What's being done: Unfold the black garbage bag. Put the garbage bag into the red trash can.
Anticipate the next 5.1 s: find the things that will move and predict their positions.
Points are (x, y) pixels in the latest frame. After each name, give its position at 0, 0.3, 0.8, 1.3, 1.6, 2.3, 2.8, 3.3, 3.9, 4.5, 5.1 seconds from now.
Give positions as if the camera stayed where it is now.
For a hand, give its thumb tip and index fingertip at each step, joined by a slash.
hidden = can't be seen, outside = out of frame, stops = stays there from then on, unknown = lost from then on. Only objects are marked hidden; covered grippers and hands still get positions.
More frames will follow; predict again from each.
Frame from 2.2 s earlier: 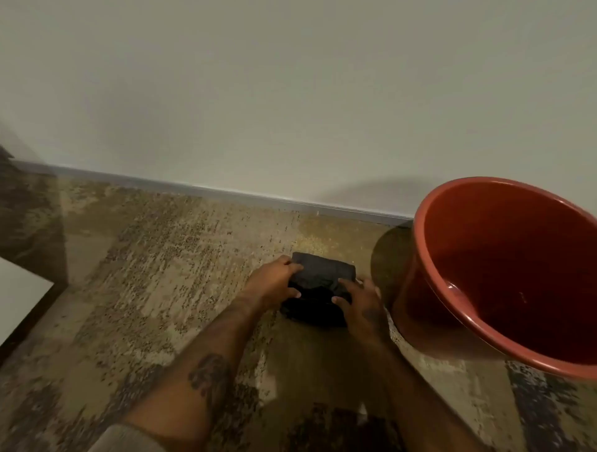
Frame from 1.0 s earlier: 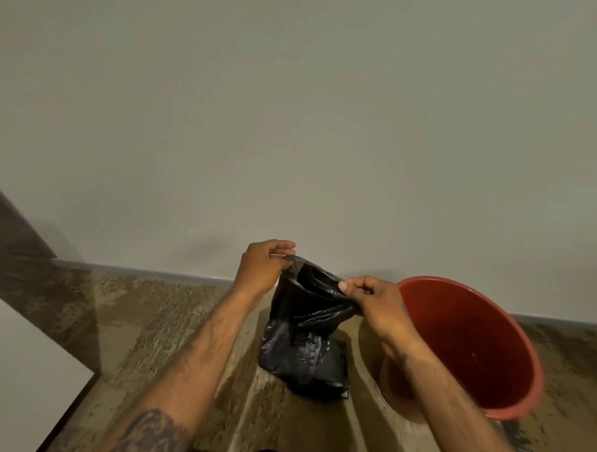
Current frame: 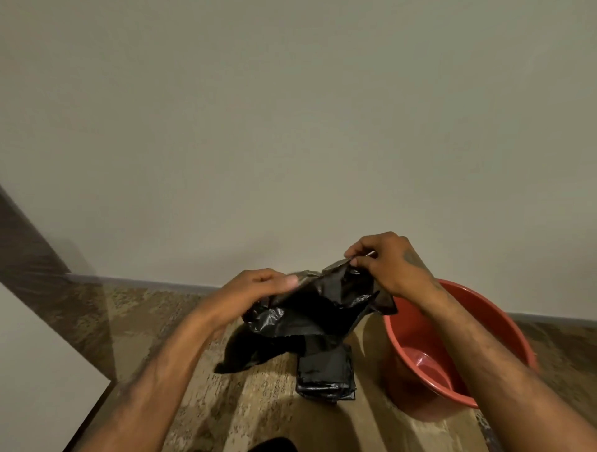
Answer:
black garbage bag: (308, 312) (324, 324) (325, 321) (318, 306) (308, 301) (286, 267) (321, 272) (393, 255) (544, 256) (512, 319) (474, 327)
left hand: (295, 281)/(297, 290) (322, 278)/(321, 284) (320, 262)/(318, 278) (282, 264)/(280, 278) (228, 249)/(233, 257) (217, 255)/(222, 277) (244, 256)/(219, 268) (286, 156)/(284, 193) (448, 148)/(434, 187) (423, 252)/(407, 285) (388, 284)/(398, 284)
right hand: (353, 259)/(345, 255) (334, 246)/(324, 242) (312, 289)/(322, 249) (356, 276)/(367, 273) (367, 284)/(377, 281) (391, 272)/(381, 277) (423, 214)/(425, 236) (515, 158)/(504, 169) outside outside (570, 318)/(563, 303)

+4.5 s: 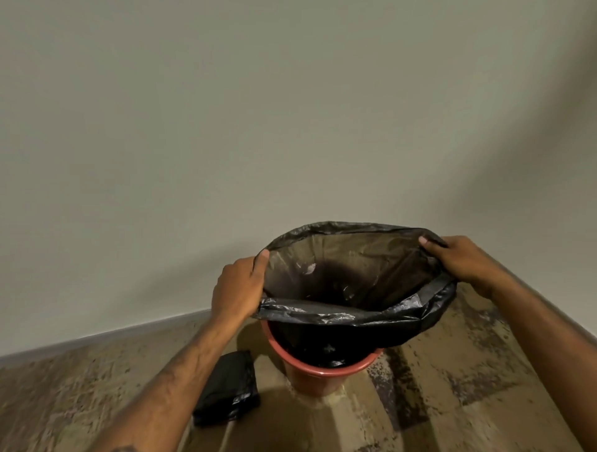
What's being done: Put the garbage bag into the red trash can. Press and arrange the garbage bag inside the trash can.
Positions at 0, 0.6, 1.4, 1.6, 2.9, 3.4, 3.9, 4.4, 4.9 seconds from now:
black garbage bag: (350, 289) (334, 301) (325, 303) (325, 304) (326, 316) (323, 316) (326, 326) (324, 319) (324, 320)
left hand: (263, 247)/(257, 283) (255, 283)/(261, 281) (271, 278)/(274, 286) (264, 292)/(270, 296) (255, 345)/(265, 346) (273, 347)/(279, 349) (270, 363)/(278, 359) (269, 351)/(282, 351) (326, 341)/(316, 306)
right hand: (417, 238)/(418, 259) (401, 269)/(392, 259) (374, 278)/(366, 283) (379, 287)/(373, 290) (401, 334)/(398, 333) (382, 324)/(375, 327) (381, 355)/(375, 352) (393, 345)/(381, 347) (329, 344)/(319, 319)

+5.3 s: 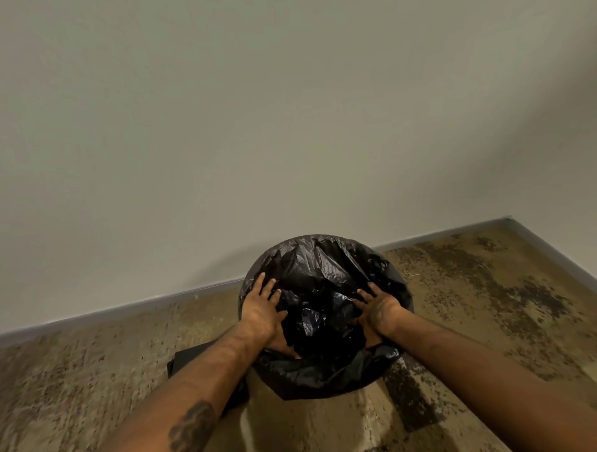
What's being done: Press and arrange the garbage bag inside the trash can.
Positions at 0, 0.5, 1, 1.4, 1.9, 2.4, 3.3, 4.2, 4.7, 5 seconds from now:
left hand: (297, 355)/(288, 306) (296, 313)/(319, 288) (325, 332)/(324, 310) (326, 350)/(317, 321) (298, 251)/(283, 233) (273, 245)/(260, 238) (272, 298)/(236, 271) (274, 300)/(251, 275) (231, 293)/(255, 292) (215, 289)/(228, 293)
right hand: (367, 333)/(352, 315) (356, 322)/(321, 297) (326, 333)/(323, 315) (324, 343)/(335, 339) (321, 249)/(319, 224) (344, 239)/(352, 225) (381, 273)/(396, 257) (358, 306)/(359, 281) (389, 271)/(382, 265) (397, 259)/(383, 265)

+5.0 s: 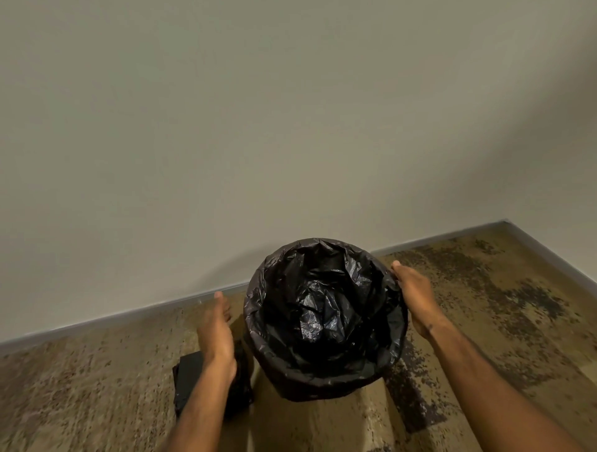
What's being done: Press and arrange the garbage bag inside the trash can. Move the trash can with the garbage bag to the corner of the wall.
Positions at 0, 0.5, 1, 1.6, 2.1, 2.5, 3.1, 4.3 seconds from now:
black garbage bag: (325, 317) (327, 315) (322, 282) outside outside outside outside (546, 241)
red trash can: (325, 319) (327, 317) (322, 284) outside outside outside outside (542, 247)
left hand: (220, 295)/(233, 299) (252, 307)/(255, 321) (231, 276)/(235, 292) outside unknown
right hand: (395, 264)/(382, 270) (388, 273)/(380, 287) (397, 241)/(384, 253) outside outside outside outside outside

